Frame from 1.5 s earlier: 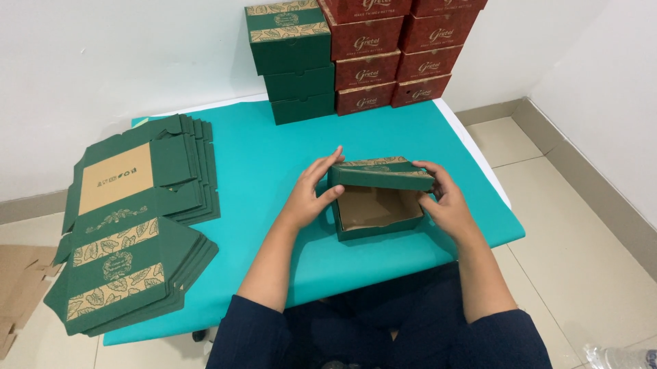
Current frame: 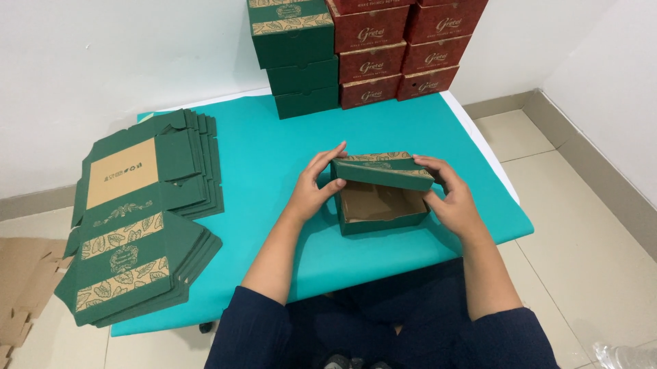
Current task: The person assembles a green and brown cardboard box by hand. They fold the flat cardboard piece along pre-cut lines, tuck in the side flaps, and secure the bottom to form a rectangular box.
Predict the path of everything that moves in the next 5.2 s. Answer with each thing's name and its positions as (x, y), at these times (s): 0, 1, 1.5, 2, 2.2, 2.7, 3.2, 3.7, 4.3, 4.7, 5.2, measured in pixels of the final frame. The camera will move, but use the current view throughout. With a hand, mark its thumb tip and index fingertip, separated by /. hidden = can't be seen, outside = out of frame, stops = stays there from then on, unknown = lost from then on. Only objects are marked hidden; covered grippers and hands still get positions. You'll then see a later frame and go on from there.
green cardboard box with tan leaf-patterned bands: (382, 192) (380, 193) (381, 193) (370, 175) (373, 174) (377, 173) (380, 173) (379, 171) (376, 169) (375, 171) (335, 109)
left hand: (349, 182)/(344, 142) (340, 184)/(343, 145) (340, 185)/(345, 146) (327, 181)/(337, 141) (328, 182)/(341, 141) (336, 178)/(346, 152) (342, 187)/(344, 181) (340, 189)/(345, 186) (344, 195)/(343, 193) (344, 200)/(342, 193) (318, 234)/(308, 217)
right hand: (424, 192)/(415, 163) (420, 190)/(414, 163) (424, 197)/(413, 166) (411, 189)/(404, 156) (412, 191)/(412, 157) (416, 191)/(413, 174) (419, 192)/(416, 185) (417, 193)/(414, 189) (412, 192)/(410, 186) (412, 196)/(408, 187) (391, 129)/(389, 117)

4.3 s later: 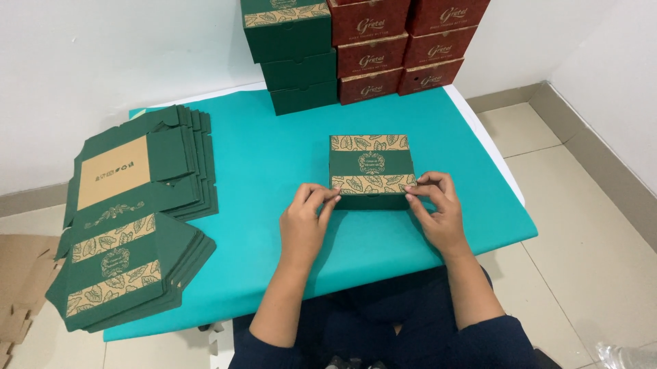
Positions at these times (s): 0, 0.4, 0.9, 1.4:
green cardboard box with tan leaf-patterned bands: (372, 170) (370, 172) (326, 108) outside
left hand: (338, 197)/(336, 196) (337, 203)/(335, 196) (310, 238)/(300, 220) (312, 240)/(302, 222)
right hand: (409, 193)/(407, 187) (409, 198)/(405, 189) (385, 130)/(384, 116) outside

